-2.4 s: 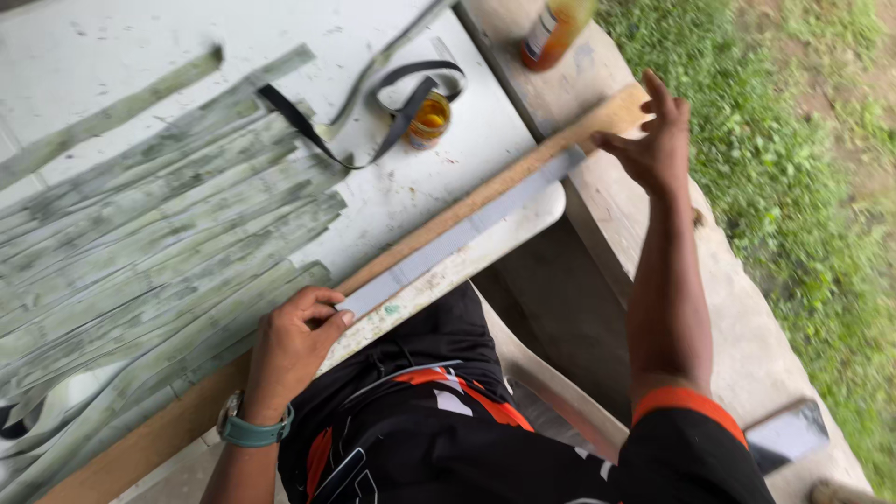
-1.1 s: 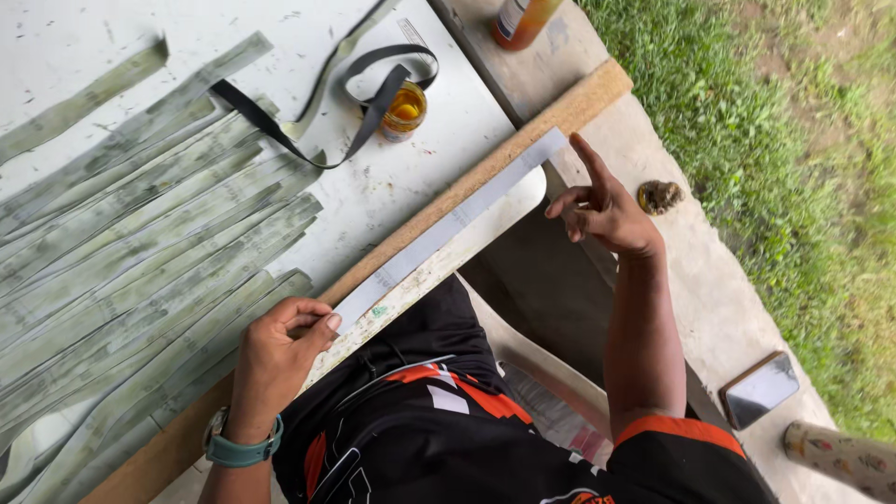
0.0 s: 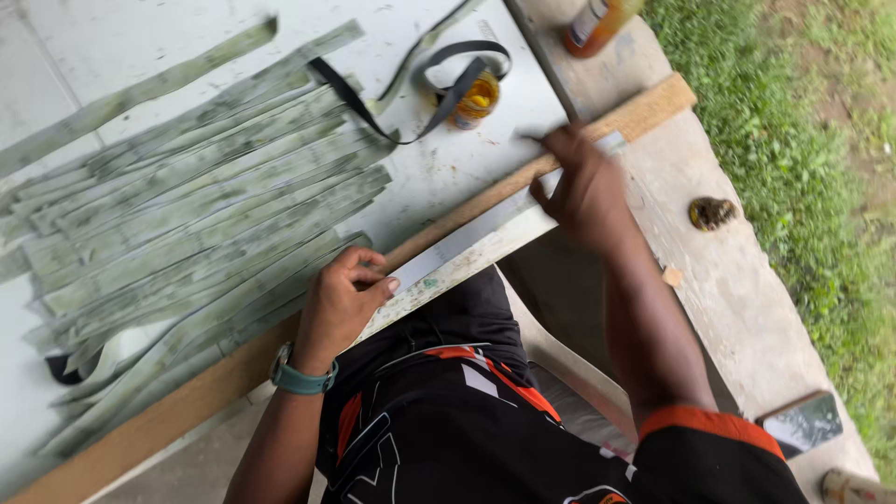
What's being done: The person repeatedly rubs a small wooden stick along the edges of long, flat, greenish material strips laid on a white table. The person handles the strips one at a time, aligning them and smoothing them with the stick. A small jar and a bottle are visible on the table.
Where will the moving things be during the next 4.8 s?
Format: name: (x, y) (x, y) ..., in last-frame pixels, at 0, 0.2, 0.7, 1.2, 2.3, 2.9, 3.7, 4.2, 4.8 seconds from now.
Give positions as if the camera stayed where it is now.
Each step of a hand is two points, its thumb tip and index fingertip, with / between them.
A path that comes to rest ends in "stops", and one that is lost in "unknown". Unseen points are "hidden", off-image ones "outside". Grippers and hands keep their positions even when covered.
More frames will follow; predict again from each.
pale green coated strip: (493, 220) (498, 221) (491, 221) (511, 208) (509, 225) (511, 232) (503, 229) (510, 232) (510, 231)
left hand: (398, 279)/(384, 261) (398, 281)/(382, 263) (388, 275)/(378, 260) (403, 280)/(387, 263) (405, 291)/(393, 273) (407, 301)/(393, 282) (392, 300)/(381, 283) (397, 303)/(384, 282) (388, 306)/(370, 284)
right hand: (529, 184)/(516, 139) (537, 120)/(498, 93) (549, 130)/(507, 118) (510, 326)/(484, 244) (549, 271)/(537, 213) (650, 186)/(635, 156) (516, 126)/(483, 113) (683, 217)/(679, 115) (596, 256)/(583, 176)

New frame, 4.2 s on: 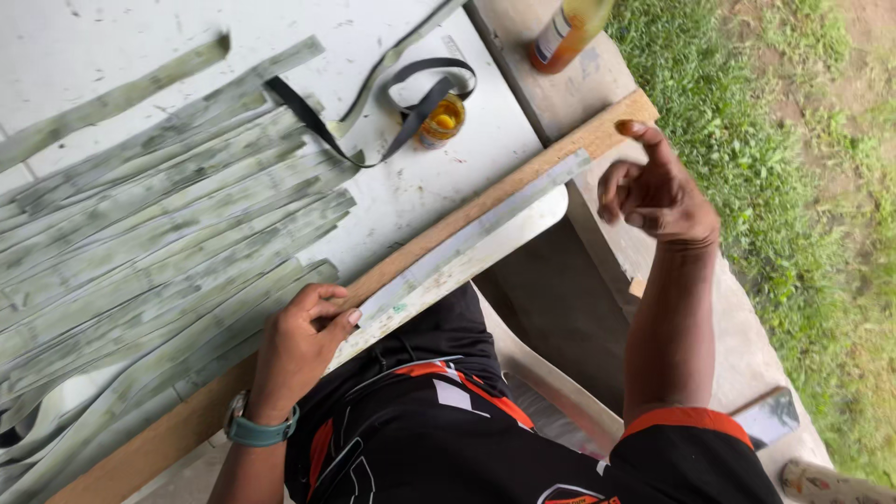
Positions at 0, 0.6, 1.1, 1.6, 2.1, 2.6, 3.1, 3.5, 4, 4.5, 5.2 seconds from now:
pale green coated strip: (469, 235) (470, 234) (462, 232) (484, 230) (489, 223) (462, 230) (446, 241) (468, 236) (470, 236) (451, 246) (453, 245)
left hand: (357, 313)/(343, 291) (348, 315)/(330, 294) (349, 307)/(324, 286) (328, 302)/(319, 289) (405, 331)/(358, 277) (367, 320)/(341, 275) (345, 315)/(335, 294) (353, 321)/(336, 295) (354, 312)/(332, 287) (352, 309)/(339, 287) (348, 314)/(326, 290)
right hand: (631, 217)/(623, 118) (554, 255)/(539, 177) (461, 330)/(423, 249) (431, 342)/(397, 278) (489, 291)/(478, 260) (480, 123)/(443, 95) (527, 157)/(486, 135) (573, 228)/(571, 156) (475, 305)/(460, 226) (473, 183)/(468, 160) (524, 193)/(538, 119)

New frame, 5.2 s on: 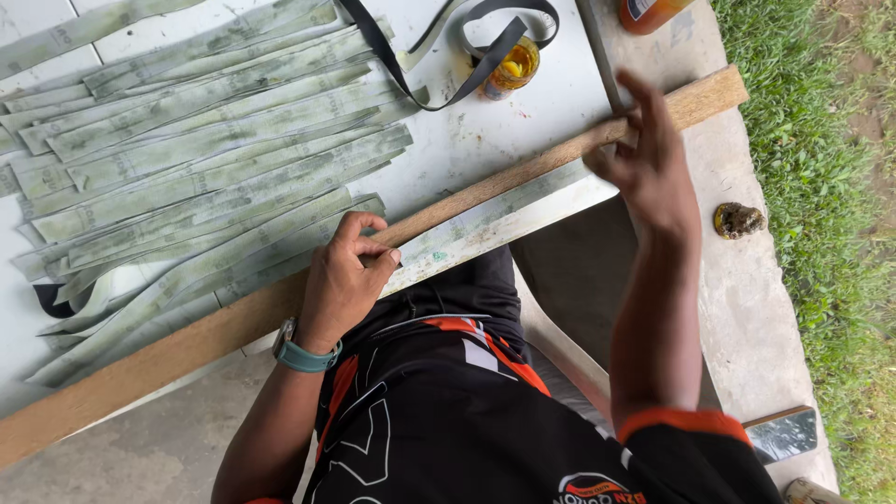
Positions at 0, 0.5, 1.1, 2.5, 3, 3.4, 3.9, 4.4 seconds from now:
pale green coated strip: (511, 200) (535, 192) (542, 185) (531, 188) (534, 200) (537, 184) (531, 195) (537, 197)
left hand: (396, 251)/(379, 224) (387, 247)/(375, 215) (369, 244)/(351, 205) (412, 252)/(382, 206) (381, 247)/(361, 206) (367, 234)/(366, 210) (410, 268)/(404, 251) (414, 268)/(407, 257)
right hand: (592, 157)/(622, 83) (470, 298)/(475, 207) (477, 283)/(459, 225) (558, 247)/(560, 160) (433, 320)/(415, 235) (440, 313)/(425, 258) (576, 218)/(580, 172) (645, 191)/(644, 149)

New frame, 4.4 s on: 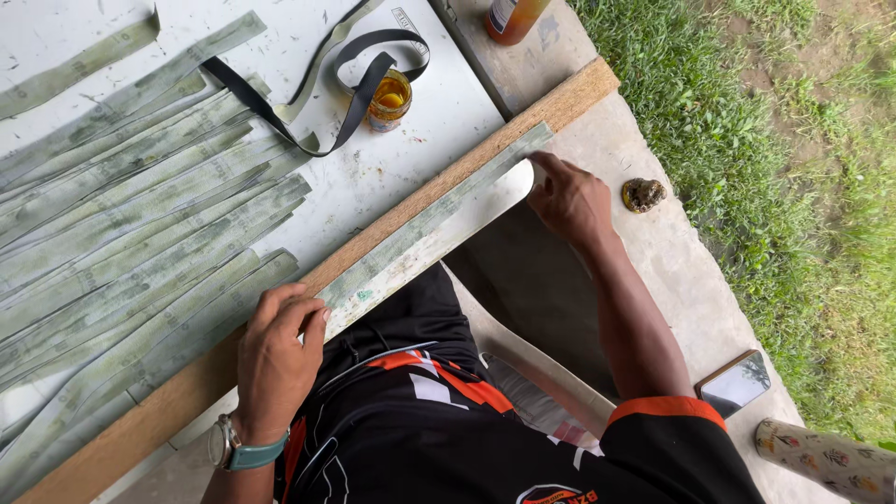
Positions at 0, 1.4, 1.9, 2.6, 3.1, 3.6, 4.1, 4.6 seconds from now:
pale green coated strip: (434, 214) (425, 220) (425, 227) (423, 218) (236, 189) (17, 227) outside outside
black-backed pale strip: (318, 153) (318, 153) (318, 153) (318, 153) (318, 153) (318, 153) (318, 153) outside
curled black-backed strip: (386, 35) (386, 35) (386, 35) (386, 35) (386, 35) (386, 35) (386, 35) (307, 40)
left hand: (326, 312)/(319, 302) (319, 318)/(305, 303) (316, 324)/(265, 286) (379, 308)/(338, 248) outside outside outside outside
right hand: (541, 184)/(527, 147) (500, 245)/(485, 188) (490, 256)/(473, 198) (438, 264)/(413, 145) (434, 178)/(358, 64) (203, 89)/outside (259, 105)/(186, 55) outside

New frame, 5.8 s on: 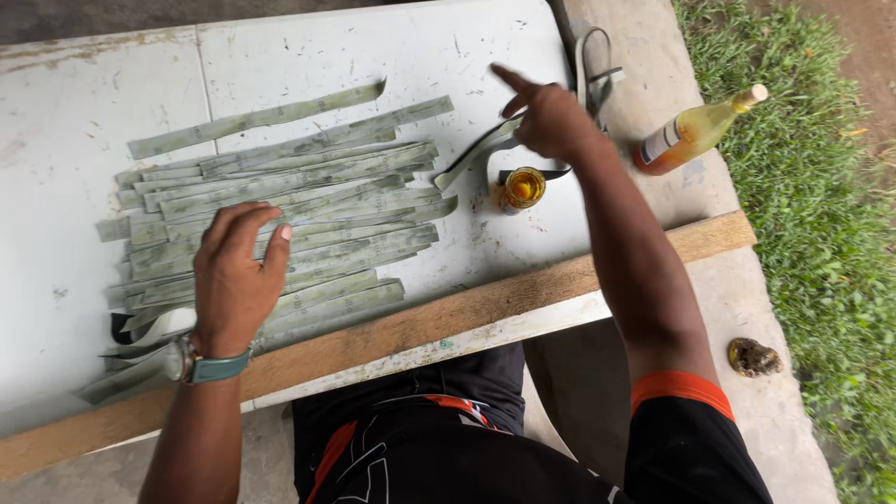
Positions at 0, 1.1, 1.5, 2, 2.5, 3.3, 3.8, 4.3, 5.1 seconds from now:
black-backed pale strip: (549, 172) (566, 292) (561, 300) (550, 309) (571, 286) (553, 285) (523, 309) (523, 309) (514, 282)
left hand: (287, 230)/(274, 214) (558, 303)/(544, 285) (551, 309)/(540, 283) (543, 309)/(536, 262) (464, 327)/(466, 315) (433, 322)/(432, 314) outside/(752, 481) outside (429, 317)/(419, 306)
right hand: (533, 130)/(499, 67) (621, 299)/(607, 249) (623, 297)/(633, 250) (582, 342)/(581, 273) (679, 251)/(698, 221) (664, 246)/(730, 211) (694, 225)/(757, 199) (598, 222)/(598, 174) (570, 204)/(527, 185)

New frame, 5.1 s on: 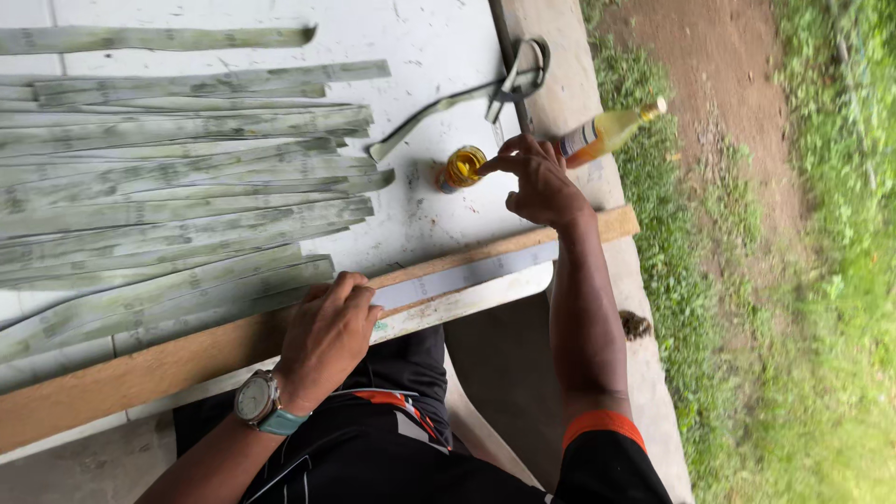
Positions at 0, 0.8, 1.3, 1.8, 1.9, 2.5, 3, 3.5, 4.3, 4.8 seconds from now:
left hand: (380, 311)/(368, 299) (388, 300)/(383, 291) (369, 309)/(365, 290) (362, 316)/(355, 295) (362, 317)/(356, 294) (367, 311)/(358, 285) (357, 308)/(348, 280) (362, 314)/(348, 284) (368, 313)/(358, 288) (368, 317)/(359, 298)
right hand: (520, 197)/(479, 175) (579, 236)/(596, 205) (590, 297)/(606, 238) (547, 316)/(558, 248) (531, 326)/(540, 256) (506, 201)/(477, 162) (527, 212)/(487, 191) (433, 407)/(424, 309) (394, 399)/(388, 328) (559, 303)/(559, 257)

